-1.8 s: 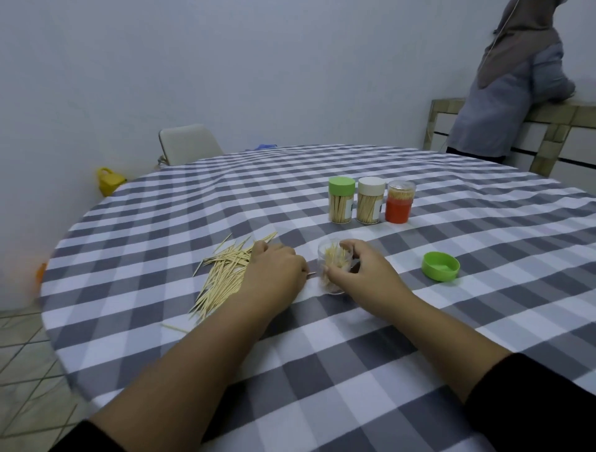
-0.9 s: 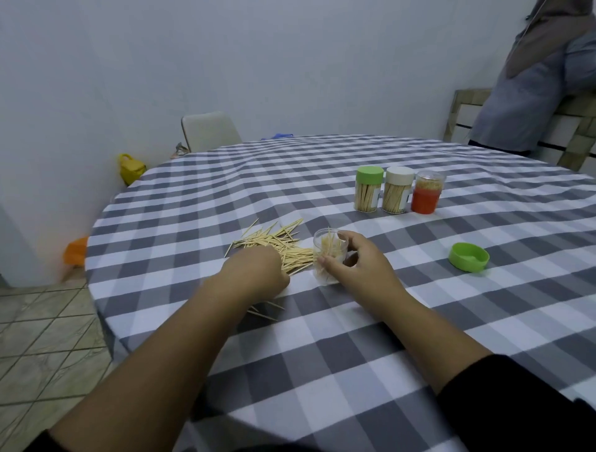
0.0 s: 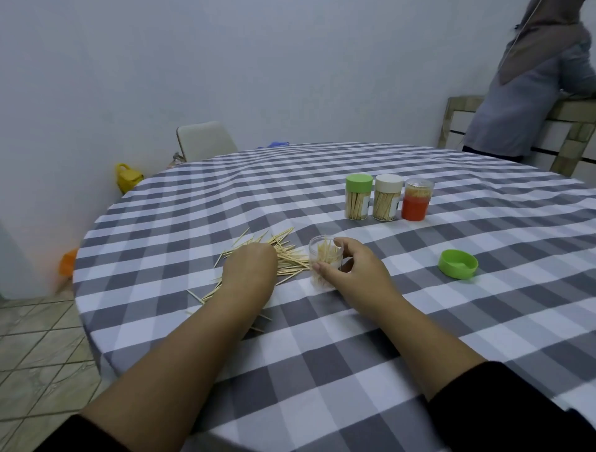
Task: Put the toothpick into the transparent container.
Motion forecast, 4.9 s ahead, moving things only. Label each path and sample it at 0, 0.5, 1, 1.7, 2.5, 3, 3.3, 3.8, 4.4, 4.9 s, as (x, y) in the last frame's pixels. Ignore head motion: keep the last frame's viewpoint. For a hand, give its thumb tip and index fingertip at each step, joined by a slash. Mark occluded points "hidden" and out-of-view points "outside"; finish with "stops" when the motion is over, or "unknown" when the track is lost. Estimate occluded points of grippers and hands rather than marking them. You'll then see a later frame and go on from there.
open transparent toothpick container: (325, 262) (338, 255) (329, 258) (347, 255) (347, 256) (346, 256) (337, 259) (311, 266) stops
small bunch of toothpicks: hidden (301, 209) (319, 210) (340, 225) (344, 238) hidden hidden hidden hidden hidden
left hand: (258, 262)/(264, 256) (305, 205)/(302, 200) (322, 199)/(325, 193) (351, 221)/(356, 215) (334, 224)/(350, 227) (360, 225)/(360, 243) (350, 222)/(352, 225) (264, 275)/(272, 268) (250, 283)/(250, 280) (201, 298)/(217, 276)
right hand: (313, 259)/(330, 236) (324, 253)/(340, 233) (316, 255)/(333, 232) (331, 249)/(345, 231) (333, 247)/(346, 230) (333, 247)/(348, 227) (325, 250)/(339, 229) (306, 273)/(308, 243) stops

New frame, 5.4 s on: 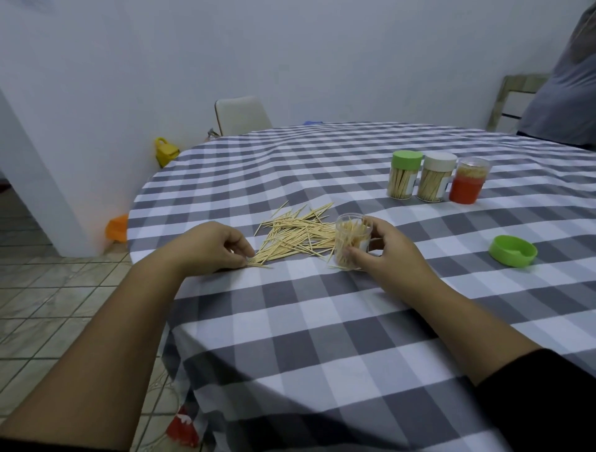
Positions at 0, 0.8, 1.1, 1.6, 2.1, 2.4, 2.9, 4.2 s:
open transparent toothpick container: (352, 241) (352, 241) (360, 239) (393, 230) (392, 229) (385, 230) (394, 232) (389, 240)
small bunch of toothpicks: hidden hidden hidden (348, 217) (360, 185) (363, 165) (393, 198) hidden
left hand: (248, 258)/(258, 256) (289, 242)/(291, 217) (299, 234)/(300, 233) (325, 215)/(337, 203) (363, 186)/(350, 162) (366, 167)/(369, 153) (395, 199)/(404, 191) (396, 226)/(394, 186)
right hand: (345, 245)/(349, 218) (345, 246)/(349, 218) (351, 242)/(358, 219) (381, 227)/(392, 213) (380, 228)/(394, 208) (373, 230)/(387, 210) (381, 228)/(390, 212) (393, 205)/(387, 185)

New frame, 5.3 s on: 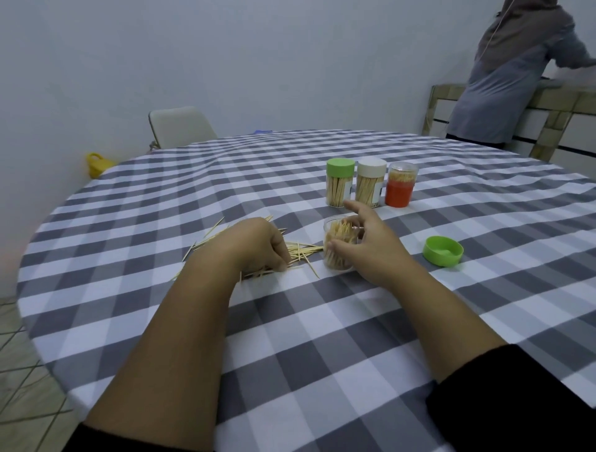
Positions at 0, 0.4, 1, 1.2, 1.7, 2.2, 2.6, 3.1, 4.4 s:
open transparent toothpick container: (341, 243) (340, 243) (341, 243) (341, 242) (340, 243) (340, 243) (337, 245) (337, 244) (312, 248)
small bunch of toothpicks: hidden hidden hidden hidden hidden hidden (305, 250) hidden (273, 173)
left hand: (286, 263)/(293, 260) (311, 245)/(304, 241) (310, 250)/(320, 240) (310, 250)/(314, 251) (276, 272)/(305, 261) (291, 259)/(285, 240) (289, 247)/(303, 240) (302, 241)/(301, 239) (273, 170)/(279, 160)
right hand: (329, 236)/(341, 193) (328, 237)/(341, 193) (329, 237)/(342, 193) (329, 236)/(341, 193) (329, 235)/(341, 193) (328, 237)/(341, 193) (325, 239)/(337, 194) (325, 239)/(338, 194) (298, 245)/(318, 197)

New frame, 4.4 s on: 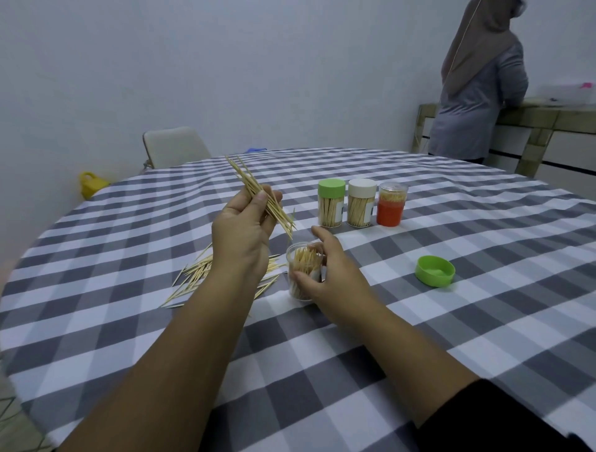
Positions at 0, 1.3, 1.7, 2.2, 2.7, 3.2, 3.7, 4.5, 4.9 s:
open transparent toothpick container: (304, 271) (318, 269) (316, 268) (317, 268) (317, 268) (319, 269) (349, 261) (282, 274) (280, 272)
small bunch of toothpicks: (264, 197) (314, 234) (319, 244) (320, 246) (318, 258) hidden hidden hidden hidden
left hand: (264, 194)/(270, 184) (314, 234)/(322, 228) (310, 231)/(321, 227) (313, 241)/(319, 212) (306, 242)/(323, 232) (312, 266)/(330, 247) (321, 260)/(327, 244) (268, 313)/(233, 302) (259, 289)/(255, 283)
right hand: (290, 268)/(309, 219) (302, 264)/(325, 209) (315, 244)/(334, 202) (331, 234)/(326, 226) (346, 248)/(330, 238) (311, 248)/(311, 218) (333, 251)/(340, 211) (261, 293)/(280, 262) (256, 286)/(281, 262)

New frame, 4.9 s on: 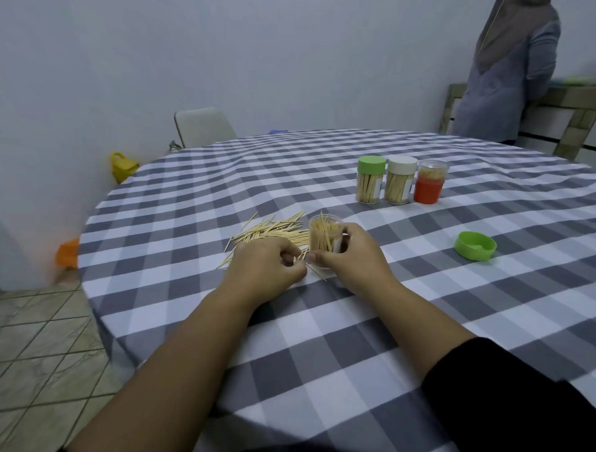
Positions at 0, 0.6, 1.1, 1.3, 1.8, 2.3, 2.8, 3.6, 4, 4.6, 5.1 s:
open transparent toothpick container: (326, 241) (338, 238) (336, 237) (336, 238) (334, 237) (336, 238) (339, 234) (320, 242) (330, 242) (349, 240) (351, 244)
small bunch of toothpicks: hidden hidden hidden hidden (311, 237) (315, 236) (307, 214) (292, 184) (328, 214) (351, 222) hidden
left hand: (307, 255)/(301, 251) (330, 255)/(305, 235) (290, 242)/(297, 227) (311, 244)/(308, 218) (295, 247)/(295, 218) (299, 235)/(298, 230) (291, 221)/(299, 196) (291, 181)/(296, 172) (329, 212)/(338, 205) (350, 248)/(341, 206) (359, 243)/(357, 214)
right hand: (304, 253)/(325, 232) (320, 248)/(338, 228) (318, 247)/(335, 227) (317, 250)/(335, 229) (315, 248)/(334, 228) (318, 249)/(335, 227) (323, 245)/(339, 223) (304, 253)/(318, 224) (314, 249)/(330, 224) (348, 219)/(343, 212) (350, 204)/(342, 188)

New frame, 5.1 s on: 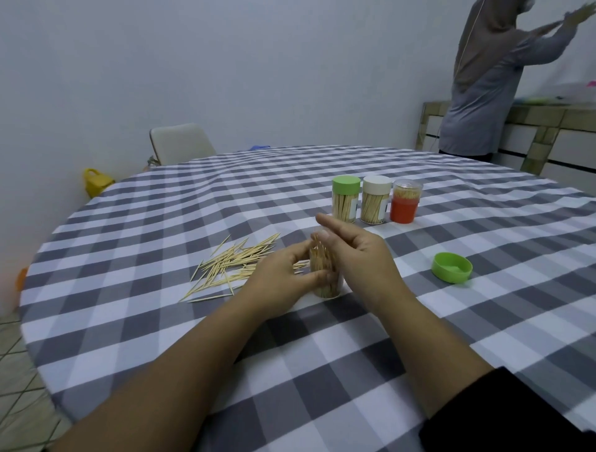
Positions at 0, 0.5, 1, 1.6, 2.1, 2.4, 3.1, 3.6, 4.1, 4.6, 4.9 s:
open transparent toothpick container: (325, 270) (321, 272) (317, 269) (320, 265) (320, 266) (319, 266) (301, 270) (298, 271) (307, 270) stops
small bunch of toothpicks: hidden hidden hidden hidden hidden (290, 257) (260, 209) (284, 215) (304, 243) (308, 246) (310, 244)
left hand: (333, 270)/(331, 238) (325, 269)/(330, 243) (325, 265)/(326, 236) (277, 273)/(283, 249) (271, 269)/(276, 259) (273, 261)/(279, 250) (263, 208)/(269, 197) (292, 218)/(294, 205) (305, 230)/(312, 220) (308, 233)/(319, 228) (312, 235)/(325, 229)
right hand: (322, 230)/(313, 212) (314, 239)/(304, 227) (313, 239)/(305, 231) (303, 273)/(317, 221) (305, 274)/(317, 220) (306, 274)/(317, 221) (286, 279)/(299, 224) (281, 281)/(312, 214) (294, 276)/(327, 208) (295, 263)/(314, 207) (317, 233)/(325, 196)

